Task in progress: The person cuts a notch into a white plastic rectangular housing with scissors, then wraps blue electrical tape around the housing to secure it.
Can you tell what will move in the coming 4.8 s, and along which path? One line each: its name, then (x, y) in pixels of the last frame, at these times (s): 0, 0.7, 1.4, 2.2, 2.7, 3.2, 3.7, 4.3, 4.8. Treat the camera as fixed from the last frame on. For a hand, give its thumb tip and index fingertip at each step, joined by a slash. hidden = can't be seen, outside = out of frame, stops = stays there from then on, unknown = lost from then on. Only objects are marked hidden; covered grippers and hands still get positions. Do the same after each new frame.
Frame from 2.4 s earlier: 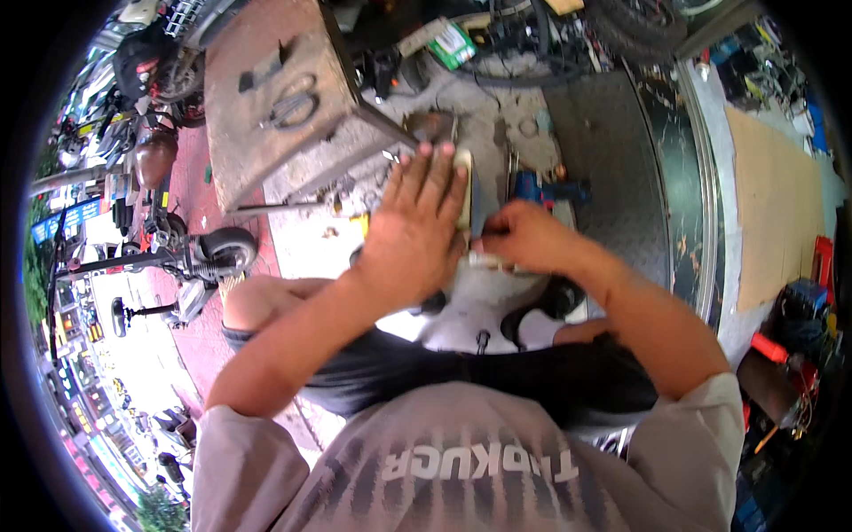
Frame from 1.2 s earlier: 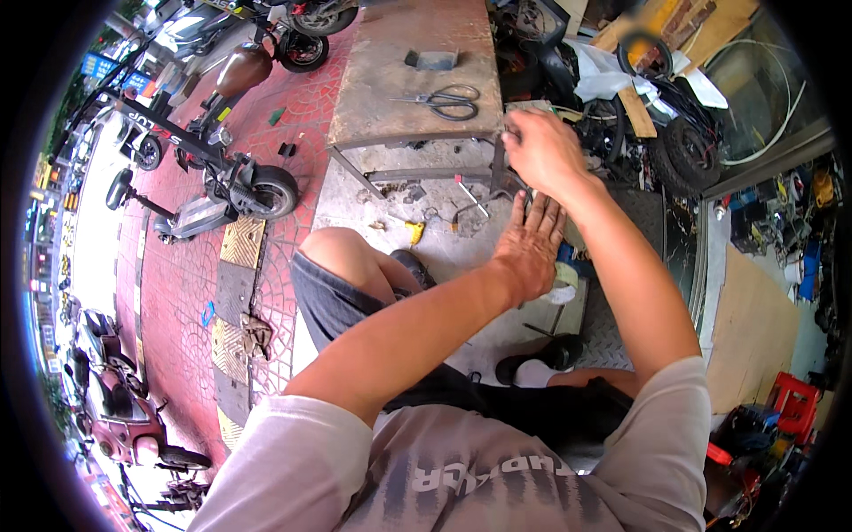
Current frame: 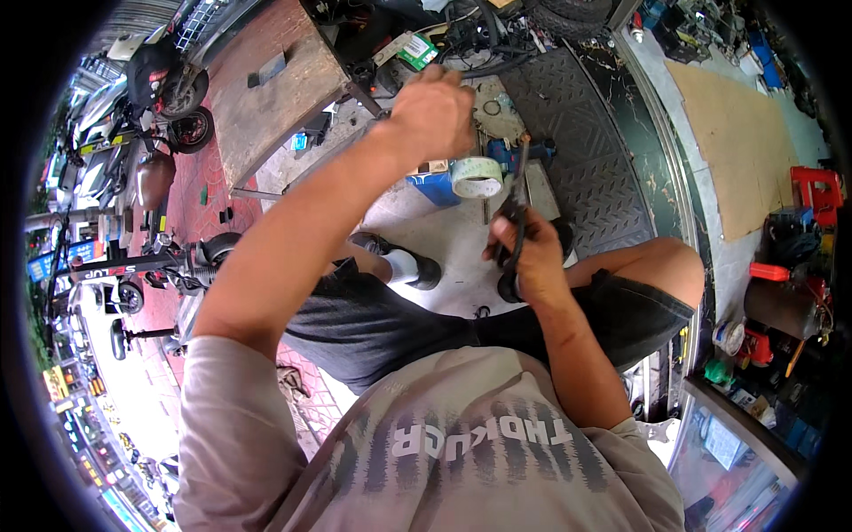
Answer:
black-handled scissors: (514, 219) (469, 243) (467, 221) (471, 222) (490, 245) (453, 239) (453, 239) hidden hidden
roll of clear tape: (475, 177) (479, 177) (488, 170) (488, 168) (473, 58) (467, 69) (503, 144) (469, 229) (411, 228)
left hand: (465, 135)/(457, 110) (461, 176)/(475, 177) (468, 172)/(481, 171) (469, 171)/(480, 169) (478, 88)/(466, 82) (470, 102)/(463, 85) (486, 181)/(494, 164) (461, 265)/(466, 254) (409, 162)/(419, 150)
right hand: (493, 221)/(495, 223) (450, 242)/(463, 258) (455, 220)/(455, 232) (454, 225)/(459, 242) (480, 249)/(502, 252) (468, 121)/(474, 124) (570, 120)/(553, 126) (491, 190)/(487, 197) (438, 183)/(437, 190)

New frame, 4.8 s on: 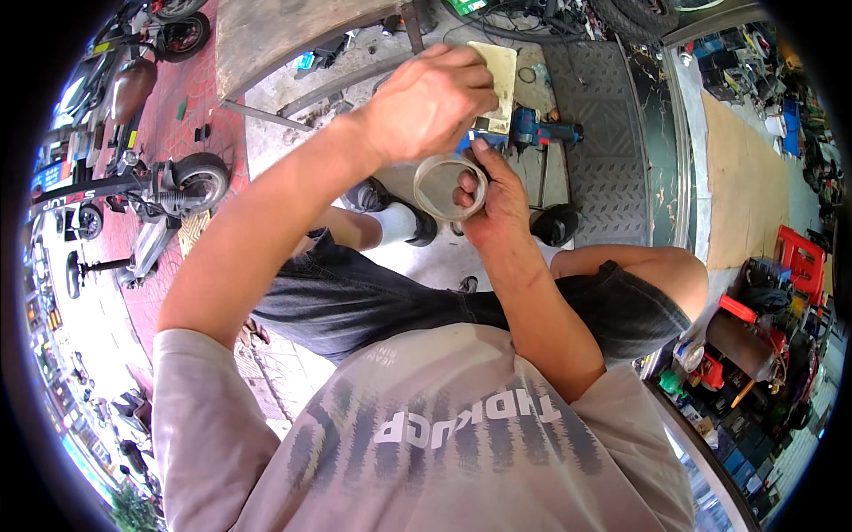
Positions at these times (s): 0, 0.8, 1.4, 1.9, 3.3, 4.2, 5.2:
roll of clear tape: (449, 188) (444, 178) (443, 169) (440, 169) (445, 174) stops
left hand: (467, 112)/(483, 103) (496, 115)/(521, 56) (480, 126)/(523, 80) (468, 131)/(522, 78) (468, 133)/(516, 76) (472, 134)/(516, 77) (476, 133)/(517, 76)
right hand: (482, 142)/(477, 149) (485, 142)/(480, 145) (486, 138)/(480, 139) (481, 131)/(483, 143) (496, 144)/(487, 143) (501, 141)/(494, 150) (498, 136)/(492, 140)

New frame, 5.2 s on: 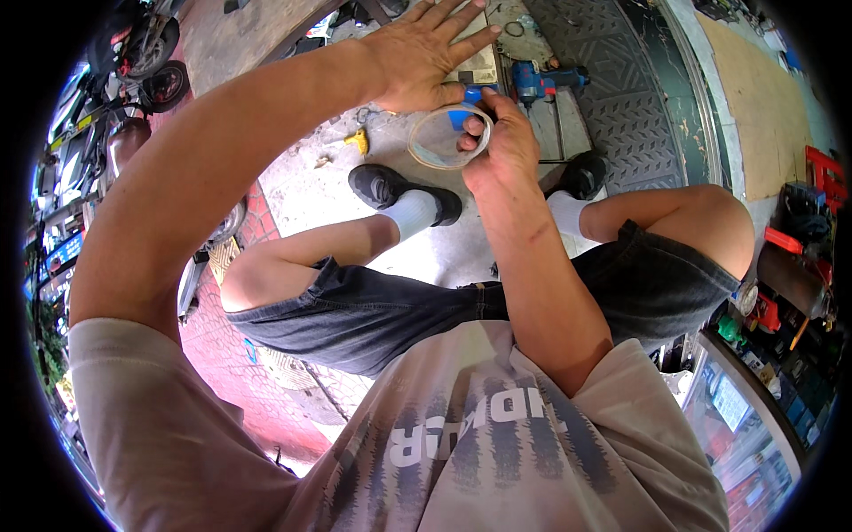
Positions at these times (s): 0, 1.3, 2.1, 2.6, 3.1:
roll of clear tape: (449, 137) (487, 164) hidden hidden hidden
left hand: (466, 93)/(492, 24) (469, 81)/(499, 35) (464, 82)/(498, 37) (436, 75)/(494, 36) (429, 51)/(495, 38)
right hand: (491, 91)/(486, 96) (497, 107)/(509, 111) (504, 78)/(510, 71) (463, 91)/(498, 73) (499, 94)/(502, 81)

